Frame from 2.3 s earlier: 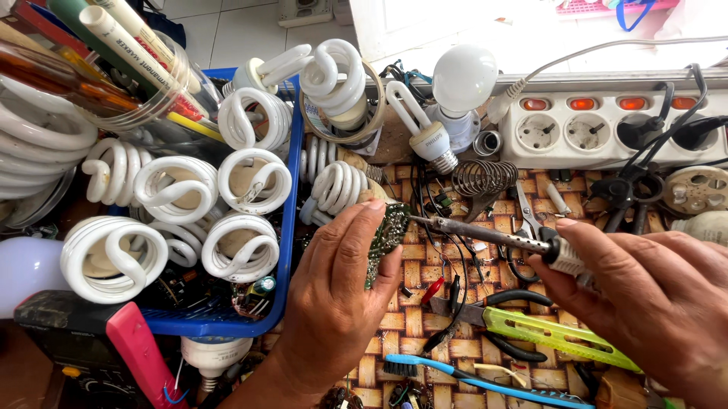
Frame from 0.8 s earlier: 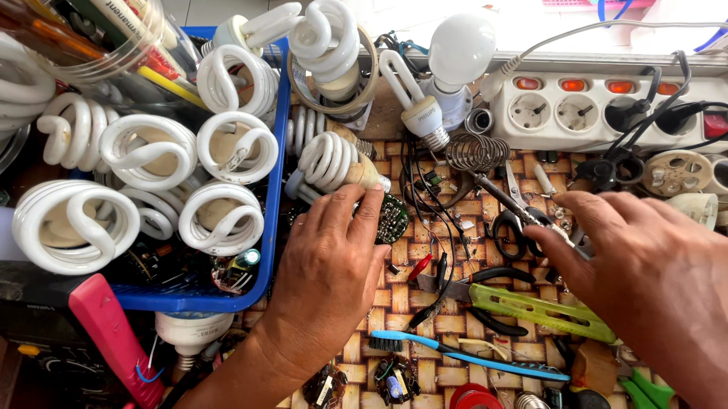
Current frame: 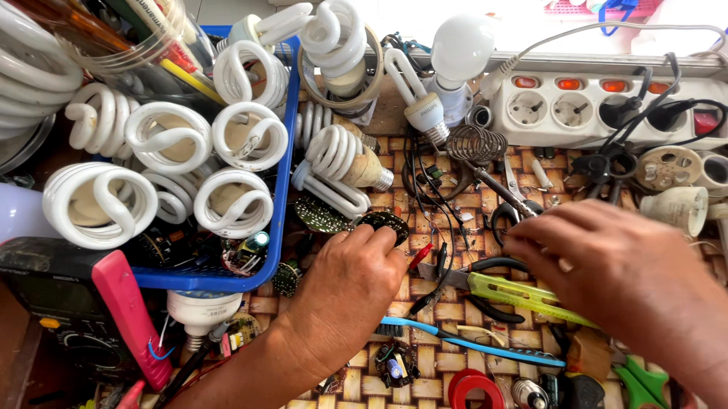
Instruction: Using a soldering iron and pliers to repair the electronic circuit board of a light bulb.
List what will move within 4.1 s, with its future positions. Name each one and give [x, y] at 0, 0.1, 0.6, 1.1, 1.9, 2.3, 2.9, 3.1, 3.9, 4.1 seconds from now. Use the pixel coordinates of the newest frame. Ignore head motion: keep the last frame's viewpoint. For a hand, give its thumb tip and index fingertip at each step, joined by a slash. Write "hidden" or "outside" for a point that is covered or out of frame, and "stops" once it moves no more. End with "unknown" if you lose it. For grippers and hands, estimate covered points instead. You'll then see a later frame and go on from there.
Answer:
soldering iron: [518, 206] [561, 224] stops
yellow-green utility knife: [512, 293] [498, 286] [515, 281] [491, 253] [440, 287] [486, 321] stops
black-handled needle-nose pliers: [469, 283] [469, 283] [469, 283] [469, 283] [469, 283] [484, 284] [529, 264] [505, 289] [548, 304] [540, 317]
tiny electronic component: hidden hidden [422, 258] [432, 252] [412, 226] [420, 228] [418, 226] [421, 220] [430, 233] [438, 233]
left hand: [378, 271]/[384, 278] [384, 272]/[388, 275] [416, 266]/[420, 264] [428, 263]/[430, 256] [406, 233]/[411, 222] [416, 237]/[419, 224] [417, 236]/[418, 224] [416, 231]/[417, 219] [426, 241]/[428, 228] [432, 242]/[434, 231]
right hand: [509, 249]/[516, 228] [485, 287]/[485, 266] [528, 297]/[521, 287] [490, 275]/[482, 249] [442, 303]/[434, 270] [477, 276]/[481, 265] [538, 281]/[538, 248] [519, 296]/[507, 270] [549, 322]/[536, 311] [541, 326]/[512, 313]

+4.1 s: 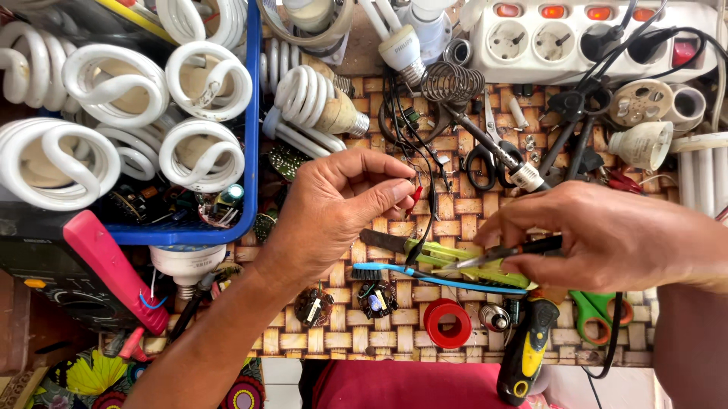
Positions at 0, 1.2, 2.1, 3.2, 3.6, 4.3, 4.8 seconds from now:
black-handled needle-nose pliers: [506, 253] [482, 179] [465, 187] [458, 186] [471, 184] [455, 191] [458, 194]
left hand: [408, 189]/[410, 178] [413, 194]/[417, 182] [409, 196]/[422, 183] [404, 190]/[407, 187] [406, 192]/[397, 188] [405, 196]/[394, 192] [410, 193]/[405, 170]
right hand: [508, 261]/[483, 251] [478, 189]/[506, 195] [461, 198]/[484, 202] [455, 199]/[467, 193] [461, 196]/[473, 204] [448, 205]/[464, 203] [452, 205]/[476, 211]

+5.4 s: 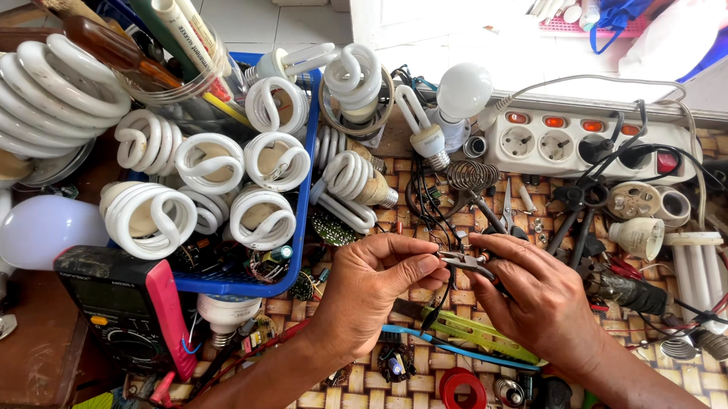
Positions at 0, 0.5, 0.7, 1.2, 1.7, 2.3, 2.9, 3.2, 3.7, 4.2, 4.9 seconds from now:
yellow-green utility knife: [469, 331] [469, 331] [469, 331] [469, 331] [469, 331] [462, 325] [535, 304] [506, 283] [499, 293] [548, 285] [577, 303]
black-handled needle-nose pliers: [478, 266] [482, 276] [500, 268] [487, 266] [480, 287] stops
tiny electronic component: [439, 254] [439, 260] [440, 255] [434, 250] [431, 249] [430, 246] [433, 245] [449, 258] [461, 265] [464, 262] [465, 271]
left hand: [434, 260]/[434, 247] [437, 269]/[438, 259] [431, 261]/[440, 255] [427, 255]/[431, 246] [425, 256]/[431, 245] [425, 251]/[430, 242] [428, 253]/[435, 236] [449, 263]/[456, 256] [453, 268]/[459, 257] [460, 274]/[460, 259] [460, 277]/[462, 259]
right hand: [472, 273]/[478, 265] [473, 284]/[492, 286] [486, 272]/[502, 286] [475, 277]/[495, 282] [454, 309]/[472, 304] [470, 328]/[467, 319] [513, 312]/[484, 306] [478, 277]/[480, 258] [466, 279]/[470, 262] [511, 256]/[508, 244] [479, 266]/[479, 253]

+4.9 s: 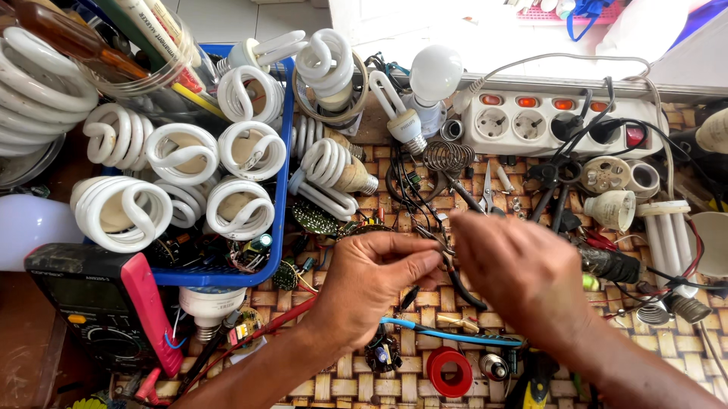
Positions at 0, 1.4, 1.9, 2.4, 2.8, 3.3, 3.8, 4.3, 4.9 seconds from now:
yellow-green utility knife: [518, 252] [477, 231] [504, 254] [509, 255] [508, 256] hidden hidden hidden [510, 291]
tiny electronic component: [441, 252] [434, 243] [435, 245] [433, 246] [432, 249] [427, 241] [430, 251] [427, 250] [432, 258]
left hand: [437, 257]/[438, 241] [429, 250]/[430, 238] [427, 252]/[433, 239] [425, 254]/[425, 240] [426, 254]/[439, 242] [421, 248]/[430, 234] [422, 252]/[431, 238] [418, 255]/[420, 241] [421, 258]/[433, 262]
right hand: [452, 244]/[451, 231] [459, 235]/[461, 224] [448, 259]/[447, 244] [448, 256]/[451, 247] [447, 258]/[446, 243] [456, 244]/[456, 236] [451, 252]/[449, 243] [432, 270]/[442, 254] [458, 307]/[431, 266]

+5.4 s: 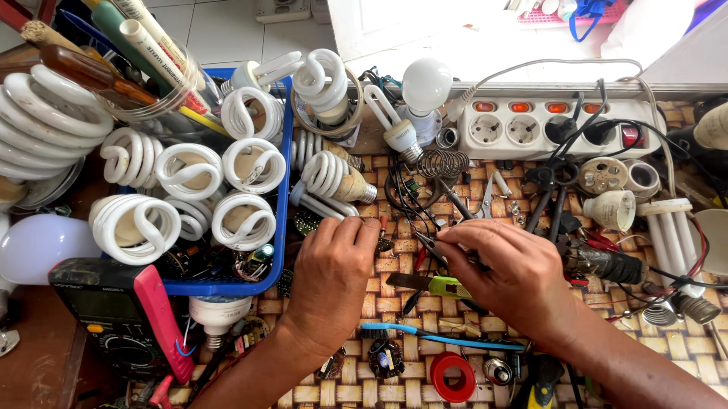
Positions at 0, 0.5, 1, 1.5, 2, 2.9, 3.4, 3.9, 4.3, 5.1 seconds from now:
round circuit board with yellow transformer: [375, 235] [417, 237] [414, 228] [423, 239] [420, 240] [422, 235] [422, 239] [416, 253] [421, 245] [428, 241]
tiny electronic component: [436, 242] [440, 251] [435, 268] [462, 237] [450, 242] [451, 239] [443, 249] [445, 249] [443, 244] [451, 240]
left hand: [356, 249]/[366, 239] [392, 250]/[410, 233] [407, 254]/[400, 201] [409, 254]/[421, 221] [412, 253]/[422, 224] [408, 253]/[428, 222] [398, 239]/[413, 220] [393, 231]/[420, 228] [399, 239]/[426, 239] [407, 250]/[415, 229]
right hand: [437, 248]/[444, 242] [450, 259]/[451, 246] [442, 281]/[442, 269] [475, 246]/[478, 240] [461, 249]/[461, 241] [465, 244]/[460, 236] [459, 254]/[451, 245] [458, 254]/[454, 245] [455, 251]/[451, 244] [465, 250]/[462, 241]

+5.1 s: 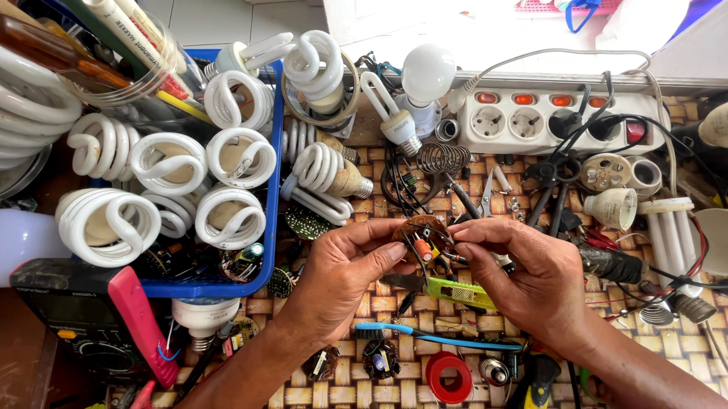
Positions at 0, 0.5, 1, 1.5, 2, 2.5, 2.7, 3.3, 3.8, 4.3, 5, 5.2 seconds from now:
round circuit board with yellow transformer: [427, 240] [429, 240] [423, 245] [415, 247] [414, 253] [417, 253] [418, 253] [415, 256] [421, 253] [426, 251] [427, 267] [427, 267]
tiny electronic component: [450, 239] [453, 237] [447, 243] [443, 247] [442, 249] [444, 247] [443, 248] [445, 247] [446, 250] [445, 253] [455, 244] [455, 246]
left hand: [404, 248]/[412, 225] [405, 254]/[410, 226] [401, 248]/[408, 230] [395, 240]/[410, 216] [393, 239]/[401, 227] [394, 243]/[406, 225] [396, 244]/[406, 225] [398, 250]/[406, 225] [393, 241]/[406, 232] [399, 243]/[419, 236] [440, 304]/[424, 286] [442, 305]/[427, 279]
right hand: [465, 249]/[461, 240] [466, 249]/[464, 236] [456, 254]/[457, 246] [459, 254]/[455, 245] [457, 257]/[453, 246] [457, 259]/[453, 248] [457, 258]/[453, 247] [460, 258]/[459, 252] [460, 262]/[457, 248] [454, 262]/[455, 253] [467, 250]/[469, 241] [473, 253]/[471, 242]

